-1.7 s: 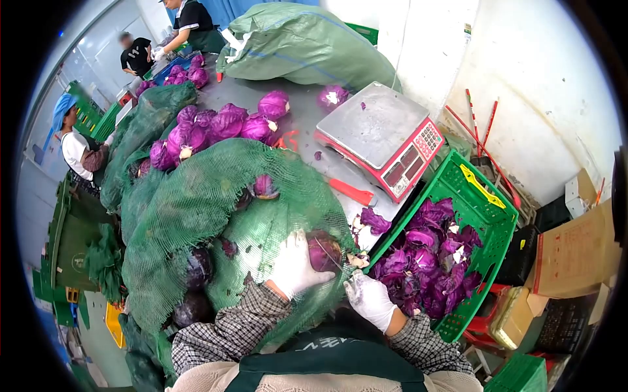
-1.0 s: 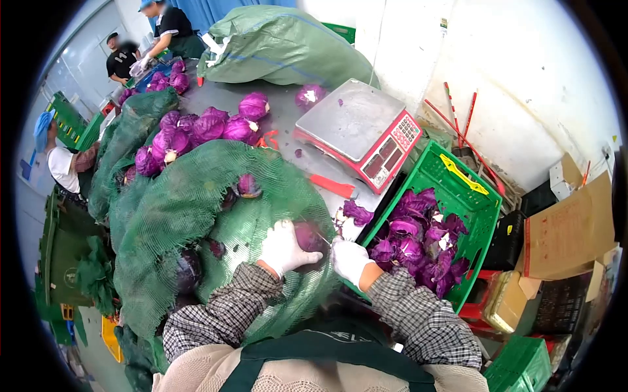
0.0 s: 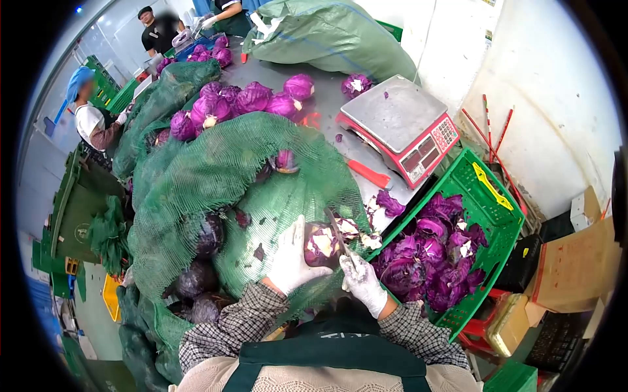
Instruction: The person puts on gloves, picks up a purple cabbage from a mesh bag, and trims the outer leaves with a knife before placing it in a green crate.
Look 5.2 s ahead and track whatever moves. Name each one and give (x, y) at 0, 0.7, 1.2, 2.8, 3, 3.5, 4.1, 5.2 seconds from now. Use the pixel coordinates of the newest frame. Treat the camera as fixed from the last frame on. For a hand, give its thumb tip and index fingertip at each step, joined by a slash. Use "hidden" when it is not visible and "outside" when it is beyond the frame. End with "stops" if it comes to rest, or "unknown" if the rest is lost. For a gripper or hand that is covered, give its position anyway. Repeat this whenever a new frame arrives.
purple cabbage: (320, 245) (324, 250) (289, 259) (309, 266) (313, 265) (313, 273) (319, 261) (299, 269)
curved knife with wooden handle: (341, 240) (352, 231) (342, 240) (339, 242) (329, 249) (366, 225) (339, 258) (361, 237)
left hand: (330, 275)/(298, 218) (339, 271)/(303, 232) (298, 269)/(252, 248) (320, 286)/(286, 241) (326, 285)/(293, 240) (319, 294)/(291, 251) (330, 280)/(294, 242) (309, 291)/(277, 254)
right hand: (341, 279)/(340, 254) (351, 242)/(348, 242) (336, 263)/(332, 258) (341, 260)/(336, 246) (330, 264)/(331, 242) (367, 240)/(364, 235) (334, 275)/(341, 255) (344, 247)/(344, 248)

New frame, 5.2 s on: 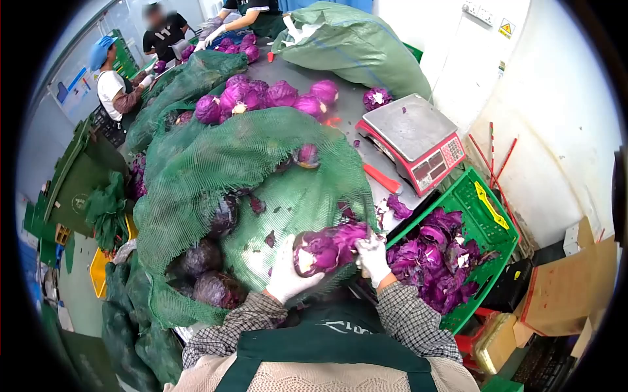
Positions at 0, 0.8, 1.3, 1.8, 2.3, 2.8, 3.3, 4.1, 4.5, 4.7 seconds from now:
purple cabbage: (314, 254) (303, 254) (293, 252) (300, 255) (299, 256) (284, 252) (315, 247) (327, 254) (330, 263) (332, 259)
curved knife with wooden handle: (371, 233) hidden hidden (328, 234) (329, 229) (438, 219) (343, 249) (347, 244) (349, 239) (351, 235)
left hand: (321, 276)/(294, 237) (307, 256)/(286, 237) (292, 249)/(285, 238) (300, 256)/(290, 237) (296, 255)/(282, 238) (287, 247)/(275, 237) (323, 261)/(293, 225) (333, 277)/(307, 227) (333, 288)/(315, 235) (342, 283)/(309, 236)
right hand: (355, 241)/(354, 242) (331, 260)/(340, 253) (373, 251)/(374, 253) (321, 251)/(324, 249) (324, 247)/(325, 249) (424, 240)/(425, 231) (331, 262)/(338, 247) (341, 264)/(345, 250) (388, 236)/(386, 235) (364, 254)/(361, 241)

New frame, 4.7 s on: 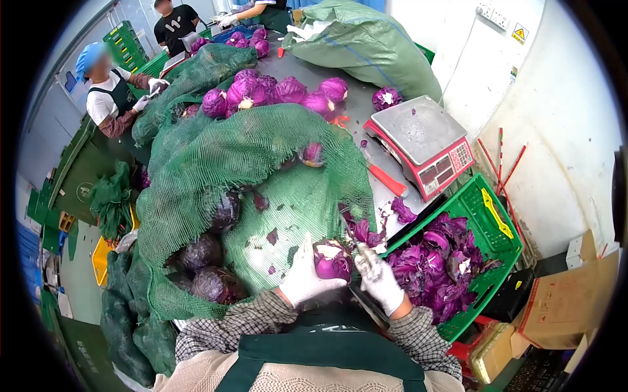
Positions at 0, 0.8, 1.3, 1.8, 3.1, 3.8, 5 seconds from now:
purple cabbage: (332, 262) (311, 266) (333, 268) (336, 274) (331, 246) (305, 252) (323, 261)
curved knife with wooden handle: (352, 238) (349, 247) (347, 253) (352, 253) (345, 234) (440, 234) (355, 238)
left hand: (341, 287)/(310, 237) (318, 284)/(297, 246) (337, 290)/(319, 241) (338, 296)/(322, 251) (342, 266)/(312, 223) (312, 255)/(286, 228) (329, 286)/(308, 231)
right hand: (364, 258)/(363, 245) (428, 245)/(421, 248) (350, 273)/(349, 254) (354, 260)/(350, 262) (346, 249)/(345, 236) (421, 250)/(426, 239) (361, 246)/(364, 240)

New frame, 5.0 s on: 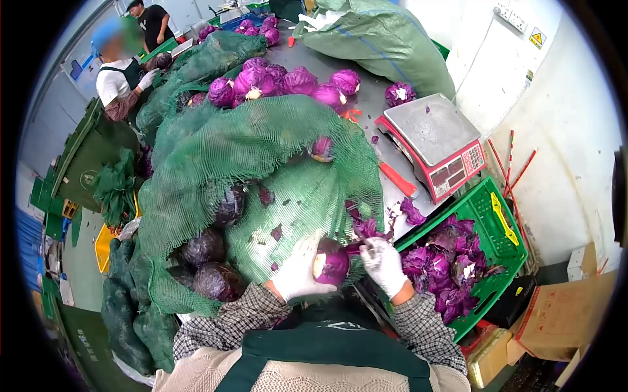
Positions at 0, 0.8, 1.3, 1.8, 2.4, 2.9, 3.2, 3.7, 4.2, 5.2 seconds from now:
purple cabbage: (329, 263) (343, 260) (349, 253) (334, 268) (316, 271) (330, 258) (345, 261) (355, 257) (344, 267) (318, 282)
curved knife with wooden handle: (362, 240) (358, 247) (366, 242) (381, 246) (387, 243) (425, 228) (471, 245) (377, 247) (384, 242) (337, 259)
large purple cabbage leaf: hidden hidden hidden (363, 251) (361, 260) (386, 245) (454, 249) hidden hidden hidden
left hand: (333, 289)/(314, 231) (353, 282)/(329, 234) (360, 272)/(338, 229) (336, 292)/(314, 242) (322, 274)/(307, 250) (334, 280)/(323, 233) (346, 288)/(339, 238) (362, 281)/(341, 230) (345, 294)/(329, 241) (326, 307)/(302, 252)
right hand: (368, 248)/(371, 242) (355, 268)/(365, 243) (364, 259)/(365, 248) (371, 256)/(376, 246) (374, 264)/(377, 253) (408, 249)/(412, 241) (451, 263)/(466, 252) (364, 274)/(377, 252) (373, 254)/(379, 246) (331, 268)/(337, 260)

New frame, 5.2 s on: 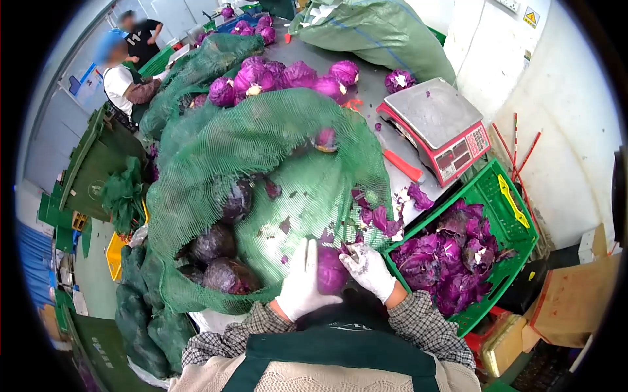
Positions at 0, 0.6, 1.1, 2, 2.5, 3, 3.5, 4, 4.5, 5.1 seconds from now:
purple cabbage: (328, 270) (318, 252) (324, 246) (350, 202) (298, 40) (326, 59) stops
curved knife with wooden handle: (345, 247) (351, 251) (357, 255) (391, 159) (380, 159) (372, 160) (364, 160) (263, 234) (258, 251) (291, 223)
dark purple cabbage: (230, 277) (230, 277) (230, 277) (230, 277) (230, 277) (230, 277) (230, 277) (228, 282) (230, 288) (250, 246)
left hand: (337, 296)/(309, 240) (329, 271)/(296, 231) (338, 270)/(298, 226) (328, 169)/(349, 175) (313, 42)/(282, 25) (324, 69)/(327, 51) (178, 140)/(163, 126) (226, 280)/(197, 272) (244, 311)/(197, 281) (232, 253)/(224, 232)
right hand: (340, 257)/(346, 248) (353, 274)/(369, 246) (349, 269)/(359, 245) (392, 189)/(384, 168) (373, 188)/(369, 181) (372, 190)/(368, 190) (361, 184)/(355, 181) (279, 259)/(269, 255) (267, 275)/(256, 272) (293, 250)/(291, 255)

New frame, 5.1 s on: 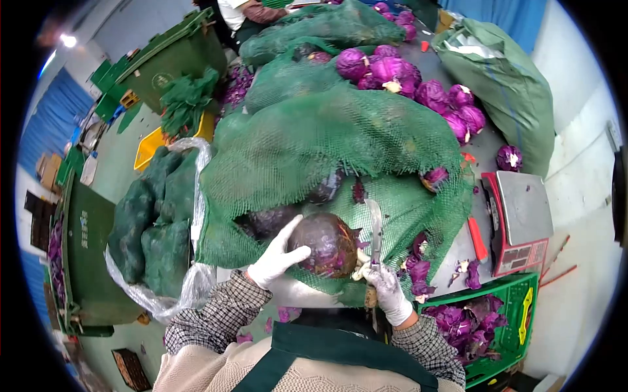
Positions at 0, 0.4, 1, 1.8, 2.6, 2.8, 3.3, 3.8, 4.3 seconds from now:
curved knife with wooden handle: (376, 247) (388, 248) (384, 243) (423, 239) (419, 270) (410, 253) (405, 243) (412, 224) (415, 219)
dark purple cabbage: (322, 244) (322, 233) (319, 235) (357, 246) (387, 222) (393, 220) (395, 213) (399, 206) (395, 210)
left hand: (310, 251)/(302, 217) (315, 270)/(287, 228) (300, 284)/(277, 233) (343, 282)/(326, 242) (394, 246)/(380, 191) (395, 245)/(389, 193) (397, 240)/(392, 188) (408, 226)/(399, 180) (414, 220)/(401, 179)
right hand: (364, 274)/(357, 275) (377, 263)/(363, 265) (373, 258)/(357, 256) (413, 253)/(395, 254) (411, 274)/(417, 265) (404, 258)/(409, 250) (401, 252)/(405, 247) (412, 234)/(416, 231) (417, 228)/(419, 229)

